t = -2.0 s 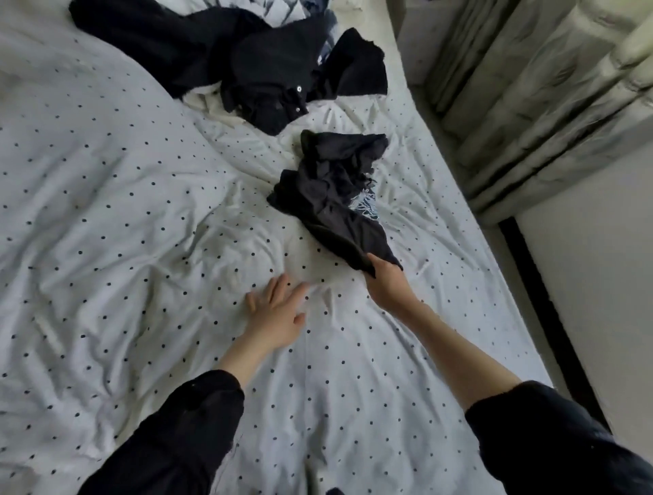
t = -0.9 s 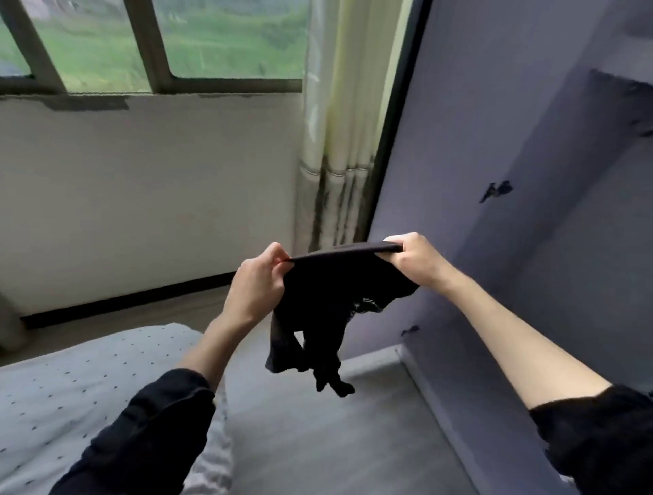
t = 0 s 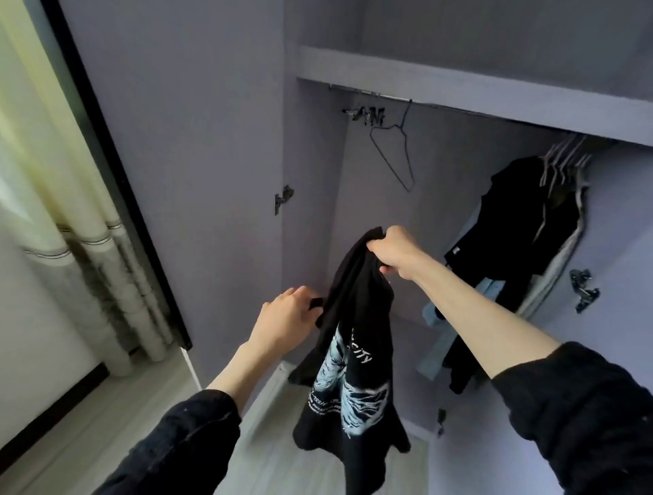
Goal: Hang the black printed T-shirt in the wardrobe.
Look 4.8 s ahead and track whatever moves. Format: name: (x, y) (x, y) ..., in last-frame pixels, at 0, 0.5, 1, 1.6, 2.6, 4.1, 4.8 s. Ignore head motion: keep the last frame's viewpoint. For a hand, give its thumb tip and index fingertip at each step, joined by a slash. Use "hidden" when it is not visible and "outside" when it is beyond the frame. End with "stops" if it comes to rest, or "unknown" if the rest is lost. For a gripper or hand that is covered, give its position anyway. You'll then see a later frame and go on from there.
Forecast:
black printed T-shirt: (355, 357) (376, 344) (385, 327) (361, 356) (378, 348) (348, 233) (343, 273)
blue wire hanger: (395, 151) (395, 151) (395, 151) (395, 151) (395, 151) (402, 140) (425, 218)
left hand: (317, 306)/(315, 296) (381, 299)/(347, 261) (347, 276)/(351, 271) (387, 273)/(387, 275) (344, 282)/(341, 278) (337, 197)/(339, 194) (352, 225)/(354, 225)
right hand: (373, 245)/(374, 246) (403, 226)/(405, 224) (442, 234)/(442, 233) (404, 295)/(405, 305) (446, 274)/(441, 274) (402, 162)/(397, 157) (424, 249)/(425, 258)

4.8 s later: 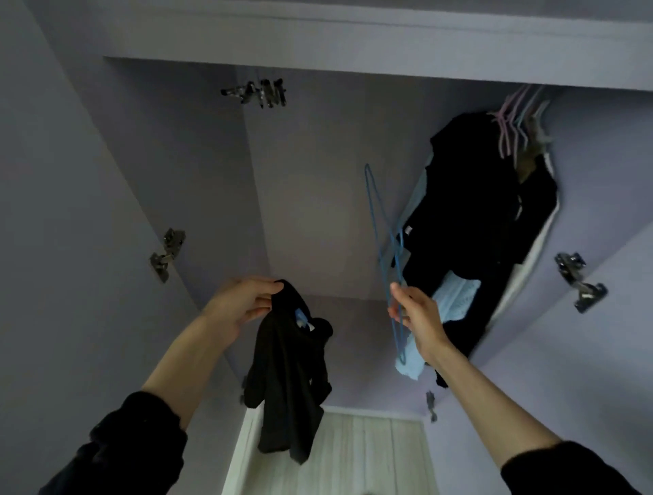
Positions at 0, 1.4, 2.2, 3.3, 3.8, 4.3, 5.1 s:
black printed T-shirt: (289, 373) (364, 389) (334, 380) (370, 378) (365, 389) (378, 371) (426, 247)
blue wire hanger: (388, 260) (438, 311) (389, 263) (385, 277) (369, 261) (379, 246) (487, 134)
left hand: (283, 288)/(285, 286) (371, 280)/(372, 277) (320, 237)/(323, 243) (318, 262)/(325, 262) (288, 265)/(293, 264) (294, 269)/(290, 240) (389, 152)/(428, 82)
right hand: (390, 286)/(394, 299) (404, 268)/(395, 287) (392, 386)/(388, 360) (421, 277)/(416, 255) (432, 252)/(441, 252) (446, 241)/(453, 242) (479, 181)/(482, 181)

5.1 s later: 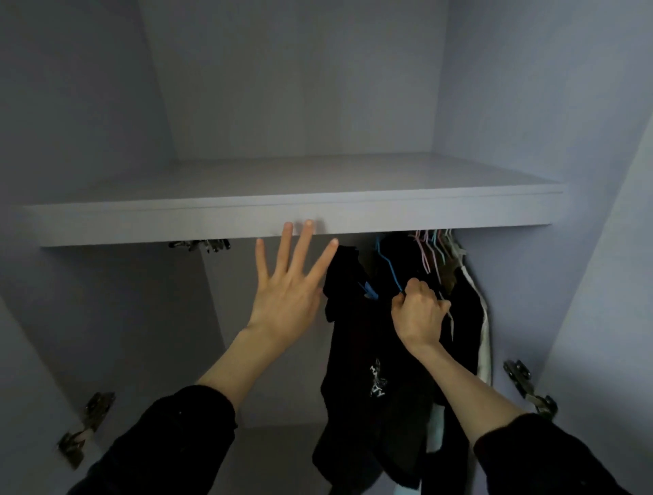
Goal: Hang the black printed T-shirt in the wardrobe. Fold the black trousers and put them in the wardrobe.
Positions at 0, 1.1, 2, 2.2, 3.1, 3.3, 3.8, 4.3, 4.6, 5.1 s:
black printed T-shirt: (365, 378) (411, 339) (393, 424) (393, 424) hidden hidden hidden hidden hidden hidden
blue wire hanger: (389, 269) (427, 256) hidden hidden hidden hidden hidden hidden hidden hidden
left hand: (309, 292)/(326, 238) (297, 278)/(342, 225) outside unknown
right hand: (404, 301)/(406, 300) (428, 275)/(440, 273) outside outside unknown

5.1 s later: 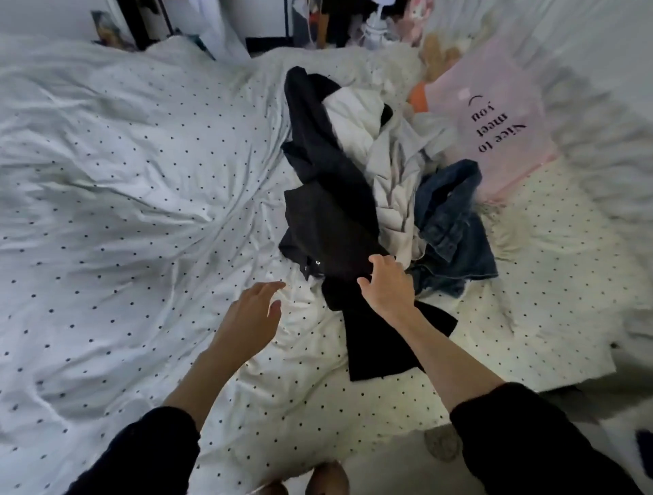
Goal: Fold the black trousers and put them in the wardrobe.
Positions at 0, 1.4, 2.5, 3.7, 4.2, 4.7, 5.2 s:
black trousers: (339, 250) (334, 254) (301, 308) (301, 297) (304, 276) (306, 280) (297, 284)
left hand: (276, 300)/(282, 281) (285, 309)/(282, 294) (296, 348)/(273, 322) (268, 330)/(263, 305) (288, 323)/(275, 291) (288, 305)/(278, 272) (272, 321)/(271, 289)
right hand: (360, 274)/(372, 255) (350, 258)/(349, 256) (319, 283)/(322, 284) (314, 285)/(316, 285) (323, 223)/(322, 222) (326, 266)/(338, 267) (330, 311)/(333, 297)

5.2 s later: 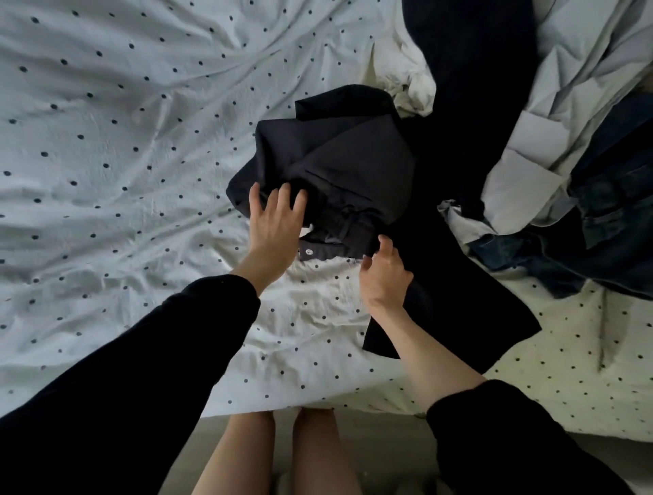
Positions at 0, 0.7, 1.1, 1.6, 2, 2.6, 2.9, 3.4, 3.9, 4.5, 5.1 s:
black trousers: (337, 194) (311, 181) (244, 75) hidden hidden hidden hidden hidden hidden hidden hidden
left hand: (286, 235)/(298, 190) (157, 121)/(181, 111) outside unknown
right hand: (370, 254)/(382, 235) (395, 108)/(411, 115) unknown

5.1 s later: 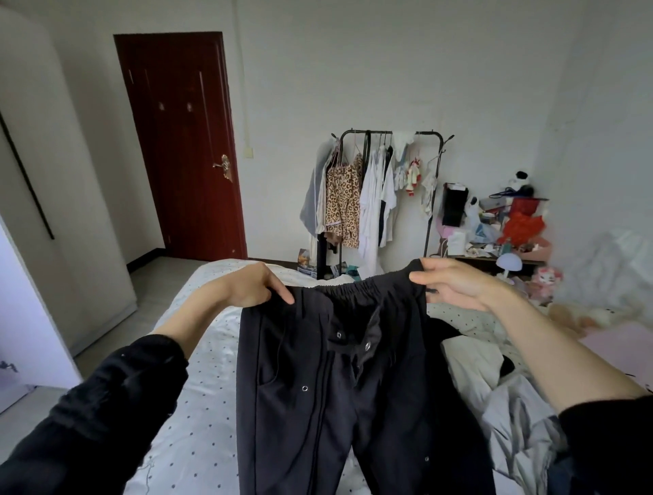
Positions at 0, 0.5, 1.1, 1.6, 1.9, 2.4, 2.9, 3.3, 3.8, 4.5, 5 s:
black trousers: (342, 393) (336, 405) (333, 407) (328, 421) (333, 405) (335, 299) (342, 158) (373, 156) (608, 128) (275, 250) (244, 344)
left hand: (257, 294)/(291, 303) (266, 322)/(296, 319) (311, 291)/(307, 278) (328, 285)/(331, 284) (308, 277)/(310, 268) (322, 191)/(317, 191) outside outside unknown
right hand: (408, 281)/(397, 278) (389, 311)/(414, 319) (340, 291)/(343, 290) (322, 325)/(330, 307) (359, 303)/(351, 290) (402, 152)/(387, 126) outside outside unknown

